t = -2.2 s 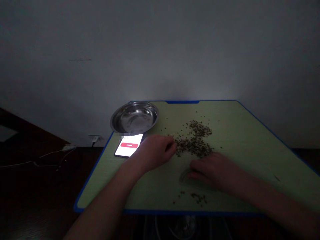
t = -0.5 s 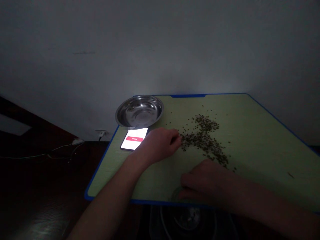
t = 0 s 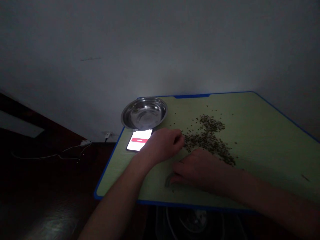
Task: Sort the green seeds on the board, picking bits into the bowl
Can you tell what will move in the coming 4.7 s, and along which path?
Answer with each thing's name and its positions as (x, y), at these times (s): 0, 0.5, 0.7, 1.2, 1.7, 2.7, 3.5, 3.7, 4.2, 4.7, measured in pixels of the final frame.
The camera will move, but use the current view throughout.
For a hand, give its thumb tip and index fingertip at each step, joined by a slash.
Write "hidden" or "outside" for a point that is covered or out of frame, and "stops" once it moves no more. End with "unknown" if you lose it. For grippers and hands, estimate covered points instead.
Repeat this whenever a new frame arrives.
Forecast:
clear plastic scraper: (171, 181) (175, 194) (200, 167) (193, 169) (222, 152) (181, 141) (159, 150) (167, 138) (175, 142) (175, 136)
large pile of green seeds: (209, 138) (209, 138) (209, 138) (209, 138) (205, 132) (222, 123) (224, 129) stops
left hand: (184, 139)/(176, 147) (184, 139)/(177, 147) (184, 139)/(176, 146) (178, 138)/(172, 146) (176, 139)/(172, 147) (167, 125)/(161, 136) (153, 117)/(150, 130) (154, 117)/(151, 130) (156, 118)/(153, 130) (157, 118)/(154, 130)
right hand: (171, 181)/(181, 175) (175, 191)/(186, 186) (201, 166)/(214, 174) (202, 170)/(196, 172) (228, 148)/(220, 150) (183, 135)/(183, 137) (154, 140)/(157, 139) (165, 133)/(167, 130) (171, 133)/(172, 131) (171, 132)/(172, 130)

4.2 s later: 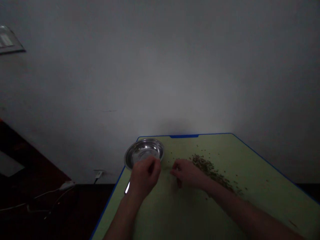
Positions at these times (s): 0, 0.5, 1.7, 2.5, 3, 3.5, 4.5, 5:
clear plastic scraper: (175, 183) (174, 176) (152, 200) (188, 172) (176, 160) (200, 156) (194, 165) (191, 170)
large pile of green seeds: (210, 171) (210, 171) (210, 171) (205, 180) (198, 174) (206, 175) (211, 177) (214, 178)
left hand: (158, 161)/(156, 171) (159, 161)/(156, 171) (158, 160)/(155, 170) (160, 161)/(156, 172) (160, 162)/(156, 173) (162, 163)/(157, 174) (164, 164)/(158, 175) (165, 164)/(159, 175)
right hand: (171, 173)/(171, 170) (171, 172)/(172, 169) (151, 197)/(153, 196) (186, 168)/(186, 166) (173, 157)/(175, 155) (194, 153)/(196, 150) unknown

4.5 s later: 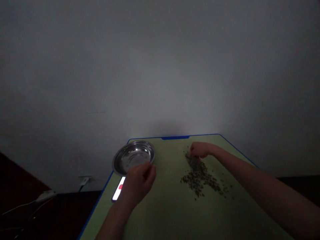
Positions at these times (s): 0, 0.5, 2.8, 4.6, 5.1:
clear plastic scraper: (185, 167) (181, 171) (222, 177) (188, 144) (203, 153)
large pile of green seeds: (199, 179) (201, 180) (202, 167) stops
left hand: (154, 167)/(148, 179) (155, 168)/(149, 179) (160, 169)/(153, 179) unknown

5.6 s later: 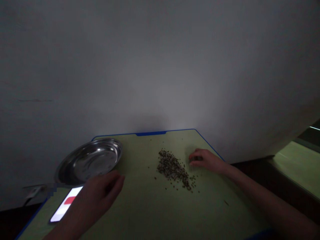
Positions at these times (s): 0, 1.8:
clear plastic scraper: (192, 165) (160, 145)
left hand: (123, 179)/(113, 194) (121, 187)/(113, 203)
right hand: (189, 161)/(187, 157) (156, 145)/(155, 142)

